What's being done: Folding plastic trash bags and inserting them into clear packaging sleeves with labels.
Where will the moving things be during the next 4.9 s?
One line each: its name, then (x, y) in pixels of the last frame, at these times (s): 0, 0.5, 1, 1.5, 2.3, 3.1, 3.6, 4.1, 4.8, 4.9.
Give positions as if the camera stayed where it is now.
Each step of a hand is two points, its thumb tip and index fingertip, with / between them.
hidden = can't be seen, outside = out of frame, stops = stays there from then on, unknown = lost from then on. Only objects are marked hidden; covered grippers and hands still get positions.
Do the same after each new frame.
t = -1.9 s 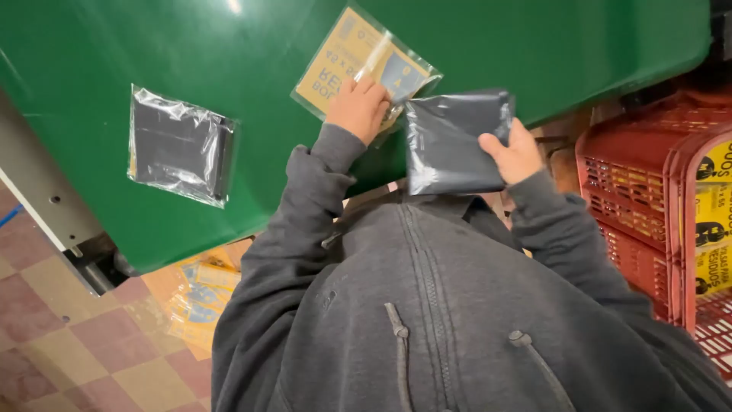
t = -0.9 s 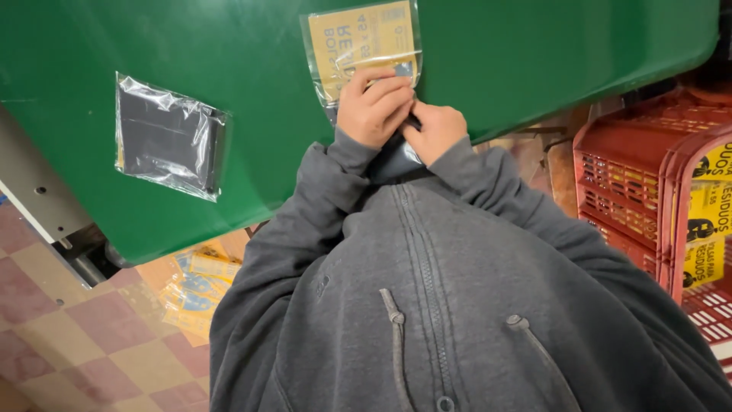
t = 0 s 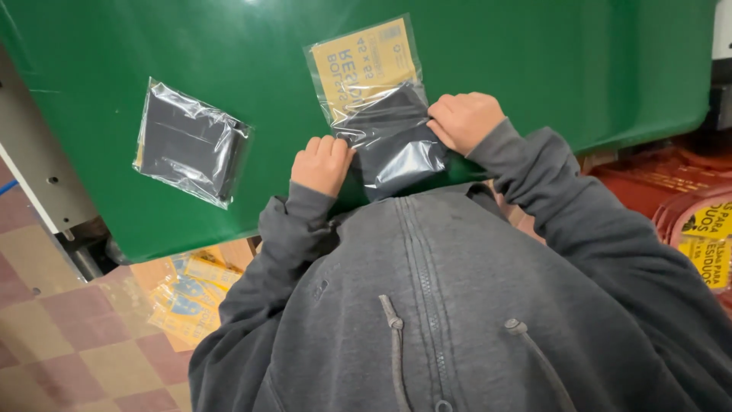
packaged black trash bags in clear sleeve: (191, 143) (191, 143) (191, 143) (191, 143) hidden (353, 50) outside hidden hidden hidden
folded black trash bag: (391, 143) (397, 146) (396, 151) outside (146, 31) hidden hidden hidden hidden hidden
clear sleeve with yellow label: (368, 80) (378, 89) (389, 137) outside (146, 31) (333, 115) outside (653, 219) hidden hidden
black plastic trash bag: hidden hidden hidden hidden hidden hidden outside outside (438, 58) (441, 61)
left hand: (355, 144)/(339, 155) (358, 157)/(346, 164) (376, 210)/(360, 214) (91, 101)/(82, 105) (178, 104)/(161, 109) (290, 94)/(304, 61) (322, 77)/(330, 65) (349, 139)/(351, 114) (400, 180)/(417, 173) (398, 179)/(405, 174)
right hand: (428, 118)/(435, 112) (431, 125)/(439, 124) (445, 177)/(462, 176) outside (200, 12)/(221, 34) (379, 134)/(408, 77) outside (602, 204)/(603, 203) (511, 165)/(534, 159) (513, 177)/(538, 161)

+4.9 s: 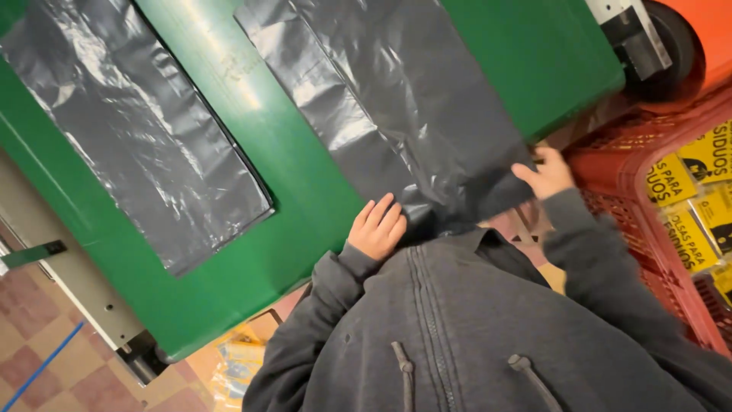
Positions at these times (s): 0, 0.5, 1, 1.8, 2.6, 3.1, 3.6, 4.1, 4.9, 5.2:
black plastic trash bag: (389, 109) (341, 62) (340, 56) (343, 68) (358, 66) (388, 76) (412, 20) stops
black plastic trash bag: (137, 126) (137, 126) (137, 126) (137, 126) (137, 126) (137, 126) (24, 101) (28, 103) (127, 32) (126, 20)
left hand: (399, 219)/(403, 212) (249, 70)/(250, 76) (250, 45)/(248, 49) (255, 105)/(261, 93) (338, 135)/(329, 129) (349, 76)/(333, 89) (245, 178)/(186, 155) (218, 170)/(205, 158) (77, 47)/(75, 54) (82, 35)/(49, 33)
right hand: (513, 165)/(529, 140) outside outside (415, 52)/(397, 41) (361, 113)/(347, 58) (410, 77)/(410, 87) (280, 145)/(269, 128) (231, 148)/(194, 140) outside outside

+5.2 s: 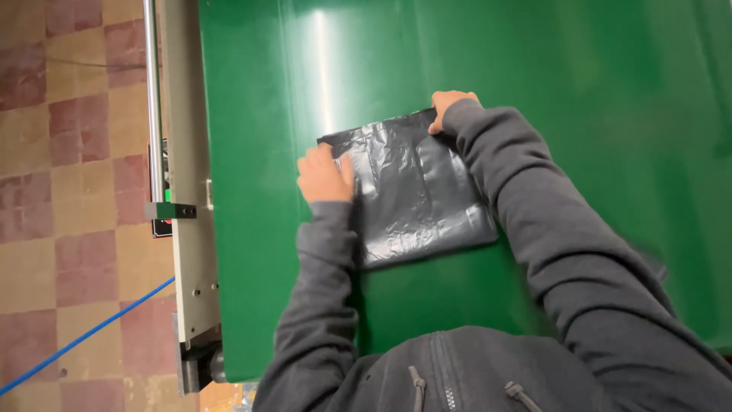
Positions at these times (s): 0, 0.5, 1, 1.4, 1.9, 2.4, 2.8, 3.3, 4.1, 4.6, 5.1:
black plastic trash bag: (412, 191) (404, 219) (409, 227) (409, 243) (438, 258) (420, 330) (410, 312) (422, 303) (473, 361) (431, 350) (402, 359)
clear sleeve with yellow label: hidden hidden hidden hidden hidden hidden outside outside (361, 298) (368, 301) (362, 327)
left hand: (354, 162)/(334, 152) (309, 203)/(343, 192) (413, 236)/(399, 205) (373, 284)/(368, 280) (402, 251)/(397, 250) (397, 302)/(394, 299) outside outside (413, 313)/(399, 300) (417, 306)/(404, 296) (399, 324)/(403, 316)
right hand: (430, 131)/(437, 112) (463, 224)/(453, 223) (385, 248)/(392, 203) (401, 272)/(403, 225) (458, 266)/(458, 258) (441, 289)/(445, 259) (433, 285)/(431, 276) (443, 276)/(441, 263) (506, 329)/(501, 313) (459, 329)/(459, 315) (418, 319)/(422, 310)

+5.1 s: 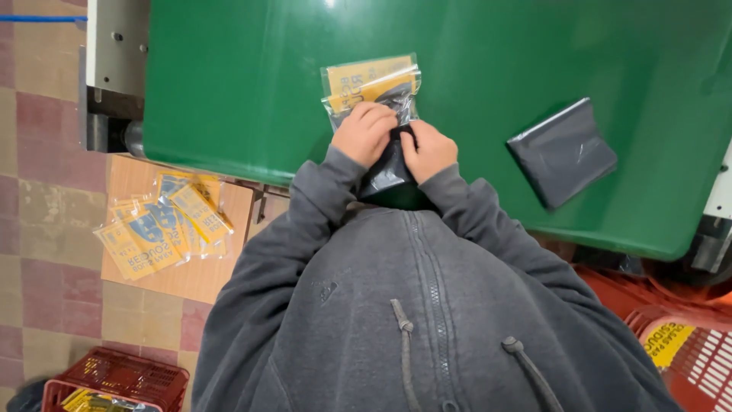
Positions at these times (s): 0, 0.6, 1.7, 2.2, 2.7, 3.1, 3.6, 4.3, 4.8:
black plastic trash bag: (562, 152) (562, 152) hidden hidden (592, 199) (509, 172) (481, 212) (402, 204) (398, 213)
black plastic trash bag: (389, 158) (362, 161) (259, 263) (274, 164) (296, 175) stops
clear sleeve with yellow label: (371, 94) (348, 114) (249, 261) (273, 163) (294, 173) stops
clear sleeve with yellow label: hidden hidden hidden (97, 271) (96, 236) (342, 124) (403, 139) (411, 132) (425, 139)
left hand: (390, 127)/(398, 118) (331, 162)/(312, 159) (259, 269)/(267, 278) (142, 264)/(131, 263) (75, 261)/(80, 261) (358, 165)/(360, 163) (419, 182)/(412, 170) (437, 171)/(435, 165) (447, 178)/(452, 172)
right hand: (404, 135)/(410, 127) (401, 127)/(399, 131) (384, 183)/(383, 192) (402, 150)/(401, 153) (549, 201)/(587, 187) (514, 191)/(548, 187) (502, 227)/(513, 220) (426, 216)/(430, 202) (428, 212)/(433, 203)

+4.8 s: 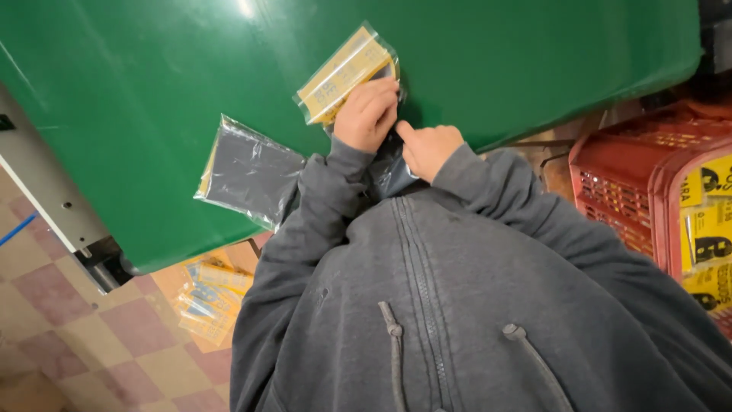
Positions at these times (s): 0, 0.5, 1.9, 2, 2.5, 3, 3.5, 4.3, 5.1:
black plastic trash bag: (392, 158) (397, 159) (378, 156) (377, 161) (229, 174) (262, 135) (261, 129) (363, 162) hidden
clear sleeve with yellow label: (348, 78) (349, 83) (368, 147) (373, 155) (228, 174) (262, 135) (261, 129) (359, 155) outside
left hand: (394, 102)/(394, 94) (403, 118)/(404, 109) (355, 211)/(353, 214) (355, 219)/(356, 225) (248, 240)/(252, 253) (304, 162)/(261, 131) (308, 161)/(260, 128) (324, 156)/(317, 153) (464, 153)/(470, 143)
right hand: (408, 144)/(409, 132) (400, 122)/(417, 121) (429, 182)/(435, 177) (437, 189)/(440, 183) (297, 153)/(311, 149) (342, 117)/(343, 126) (334, 124)/(341, 130) (444, 279)/(428, 136) outside

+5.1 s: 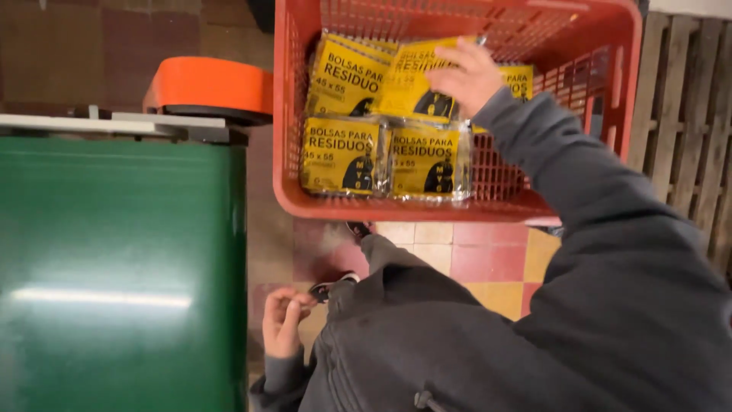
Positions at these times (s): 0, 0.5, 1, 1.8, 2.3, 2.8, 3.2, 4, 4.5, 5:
black plastic trash bag: hidden hidden outside outside (252, 294) (185, 255) (191, 263) (201, 265) (210, 265) (229, 245)
left hand: (295, 306)/(292, 295) (280, 321)/(279, 341) (297, 344)/(315, 359) (327, 319)/(308, 308) (322, 370)/(316, 355) (106, 351)/(105, 348) (100, 350)/(66, 367) (171, 331)/(132, 341) (240, 316)/(180, 322) (179, 299)/(205, 292)
right hand: (455, 82)/(431, 85) (424, 101)/(425, 95) (319, 263)/(335, 255) (332, 259)/(308, 213) (380, 194)/(364, 179) (76, 230)/(63, 218) (111, 239)/(89, 220) (187, 297)/(157, 275) (182, 250)/(140, 223) (250, 251)/(255, 249)

